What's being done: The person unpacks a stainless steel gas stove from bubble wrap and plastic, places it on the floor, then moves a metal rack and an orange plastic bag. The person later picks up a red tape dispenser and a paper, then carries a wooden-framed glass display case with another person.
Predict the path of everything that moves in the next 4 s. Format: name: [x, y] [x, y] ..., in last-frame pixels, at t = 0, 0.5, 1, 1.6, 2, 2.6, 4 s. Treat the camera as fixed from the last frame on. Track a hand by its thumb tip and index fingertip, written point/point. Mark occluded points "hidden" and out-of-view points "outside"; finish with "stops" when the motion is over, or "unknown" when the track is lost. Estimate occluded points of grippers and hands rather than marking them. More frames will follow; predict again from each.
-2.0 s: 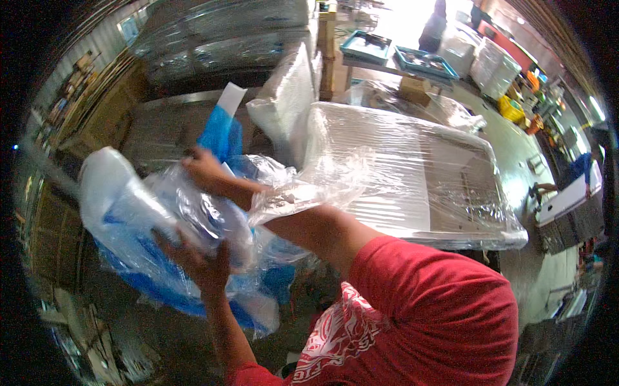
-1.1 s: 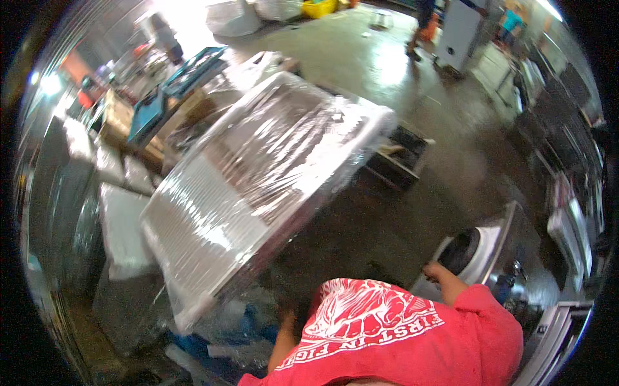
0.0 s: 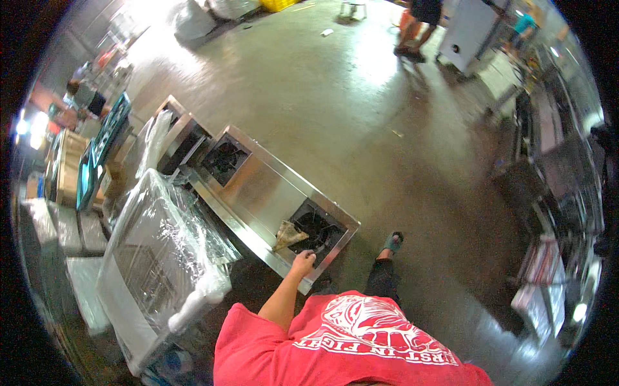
clear bubble wrap sheet: [150, 145] [150, 145] [150, 145] [150, 145] [150, 145] [141, 168] [124, 165]
small open cardboard box: [111, 179] [111, 179] [111, 179] [111, 179] [111, 179] [111, 179] [104, 125]
left hand: [314, 255]/[313, 252] [359, 237]/[357, 245] [317, 145]/[318, 154] [271, 119]/[275, 125] [191, 122]/[196, 136] [184, 149]/[193, 159] [149, 138]/[151, 152]
right hand: [409, 332]/[408, 334] [487, 132]/[486, 130] [420, 103]/[417, 104] [272, 36]/[272, 38] [196, 73]/[195, 77] [135, 138]/[134, 144] [100, 112]/[99, 115]

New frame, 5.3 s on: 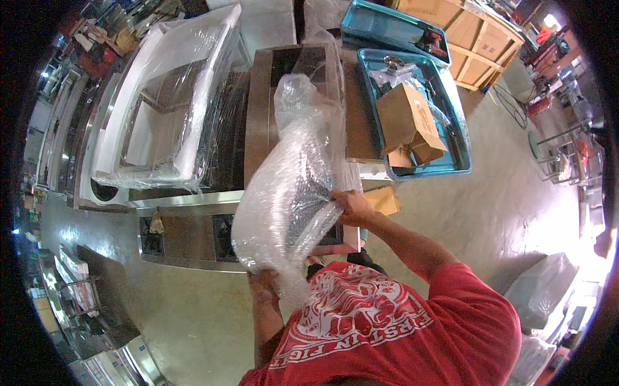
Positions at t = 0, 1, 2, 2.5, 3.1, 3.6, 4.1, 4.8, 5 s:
clear bubble wrap sheet: [288, 183] [322, 174] [367, 179] [341, 146] stops
stainless steel two-burner gas stove: [285, 145] [285, 145] [285, 145] [287, 145] [294, 153] [295, 166] [296, 169] [303, 162] [302, 160]
left hand: [265, 264]/[262, 253] [357, 293]/[360, 271] [307, 269]/[299, 262] [258, 229]/[250, 232] [260, 224]/[261, 225] [259, 242]/[262, 244] [256, 248]/[260, 250] [293, 278]/[299, 272] [293, 276]/[299, 271]
right hand: [338, 215]/[334, 201] [341, 222]/[356, 201] [440, 220]/[446, 205] [367, 211]/[357, 223] [378, 206]/[362, 213] [382, 224]/[364, 233] [367, 226]/[358, 238] [357, 167]/[353, 180] [352, 162]/[351, 166]

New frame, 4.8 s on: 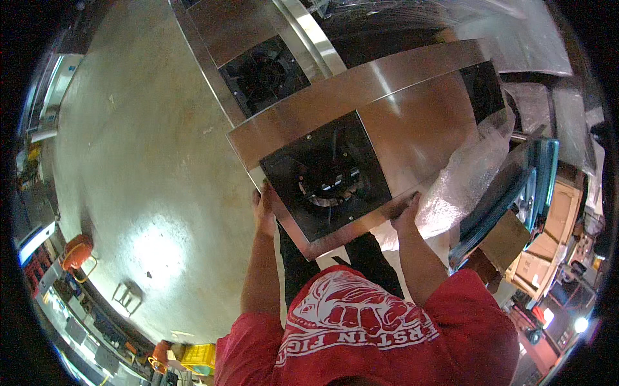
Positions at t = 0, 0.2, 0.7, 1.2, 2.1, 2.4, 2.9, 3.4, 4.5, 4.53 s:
stainless steel two-burner gas stove: [411, 130] [412, 128] [402, 131] [397, 128] [399, 142] [394, 153] [354, 161] [326, 172] [302, 184] [300, 185]
left hand: [261, 186]/[269, 184] [262, 183]/[270, 182] [260, 182]/[258, 188] [291, 256]/[287, 253] [421, 201]/[423, 207] [417, 208]/[419, 211] [383, 224]/[383, 219] [343, 244]/[343, 234] [310, 252]/[321, 232] [310, 253]/[320, 232]
right hand: [421, 194]/[402, 191] [428, 188]/[414, 183] [419, 191]/[402, 190] [378, 118]/[387, 112] [385, 49]/[392, 51] [382, 53]/[388, 59] [359, 58]/[363, 62] [299, 84]/[302, 79] [264, 126]/[264, 115] [265, 119]/[268, 108]

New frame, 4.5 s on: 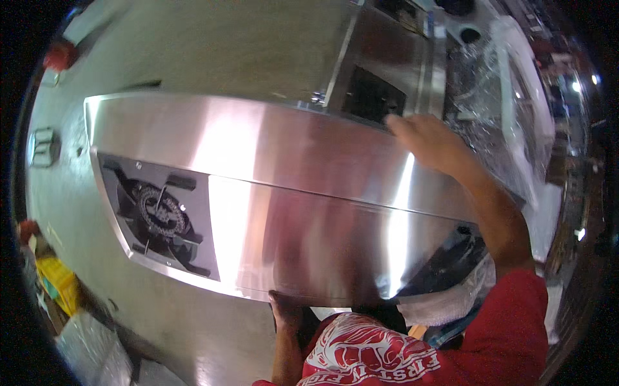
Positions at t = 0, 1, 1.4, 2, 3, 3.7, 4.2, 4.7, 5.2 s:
stainless steel two-burner gas stove: [305, 217] [361, 210] [378, 171] [281, 346] outside outside outside outside outside
left hand: [264, 292]/[284, 276] [279, 298]/[273, 270] [319, 276]/[308, 259] [341, 310]/[322, 306] outside/[253, 381] outside outside outside outside
right hand: [396, 131]/[394, 124] [460, 121]/[435, 119] [463, 87]/[438, 78] [278, 365]/[283, 316] outside outside outside stops

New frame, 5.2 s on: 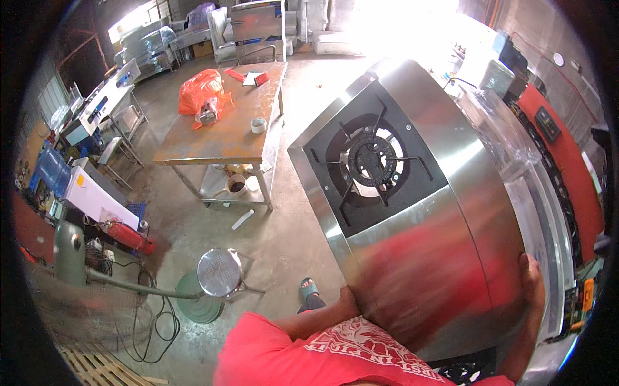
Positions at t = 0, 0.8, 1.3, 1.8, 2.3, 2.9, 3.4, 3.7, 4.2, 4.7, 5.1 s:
stainless steel two-burner gas stove: [426, 246] [367, 107] [351, 85] [345, 84] [338, 94] [338, 93] [345, 106] [348, 105] [356, 116] [357, 124] [359, 126]
left hand: [358, 280]/[377, 279] [339, 152]/[353, 154] [324, 125]/[336, 128] [325, 120]/[337, 126] [324, 126]/[335, 134] [287, 90]/[282, 94] [307, 88]/[305, 91] [332, 106]/[338, 98] [334, 110]/[343, 111] stops
right hand: [526, 256]/[522, 262] [414, 88]/[427, 89] [383, 65]/[394, 66] [367, 60]/[375, 65] [360, 74]/[363, 76] [362, 100]/[366, 104] [358, 112]/[363, 119] [350, 117]/[354, 125] [352, 121]/[354, 129] [354, 125]/[353, 134] [356, 124]/[354, 134]

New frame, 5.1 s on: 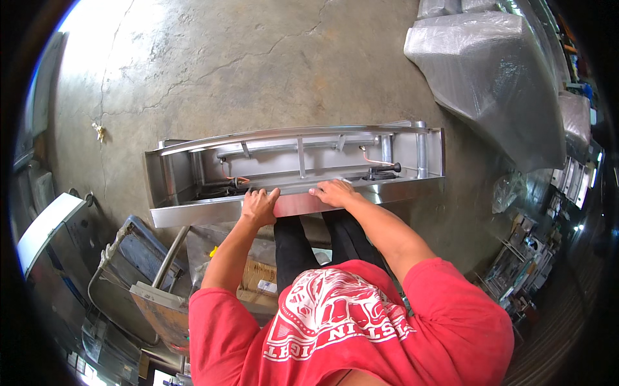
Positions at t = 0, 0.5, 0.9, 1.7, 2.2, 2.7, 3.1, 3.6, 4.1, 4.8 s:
stainless steel two-burner gas stove: [302, 174] [294, 157] [279, 141] [262, 128] [265, 111] [267, 102] [265, 98] [255, 102] [255, 102] hidden
left hand: [270, 216]/[273, 195] [266, 201]/[269, 177] [264, 171]/[268, 144] [278, 186]/[265, 189] [261, 133]/[259, 163] [262, 117]/[253, 162] [261, 111]/[248, 155] [275, 168]/[264, 177] [223, 268]/[221, 259] [114, 312]/[115, 325]
right hand: [311, 191]/[321, 190] [309, 176]/[319, 174] [319, 169]/[312, 133] [316, 95]/[323, 66] [301, 48]/[320, 29] [306, 33]/[324, 20] [306, 33]/[323, 18] [326, 149]/[330, 135] [234, 152]/[239, 137] [102, 285]/[93, 285]

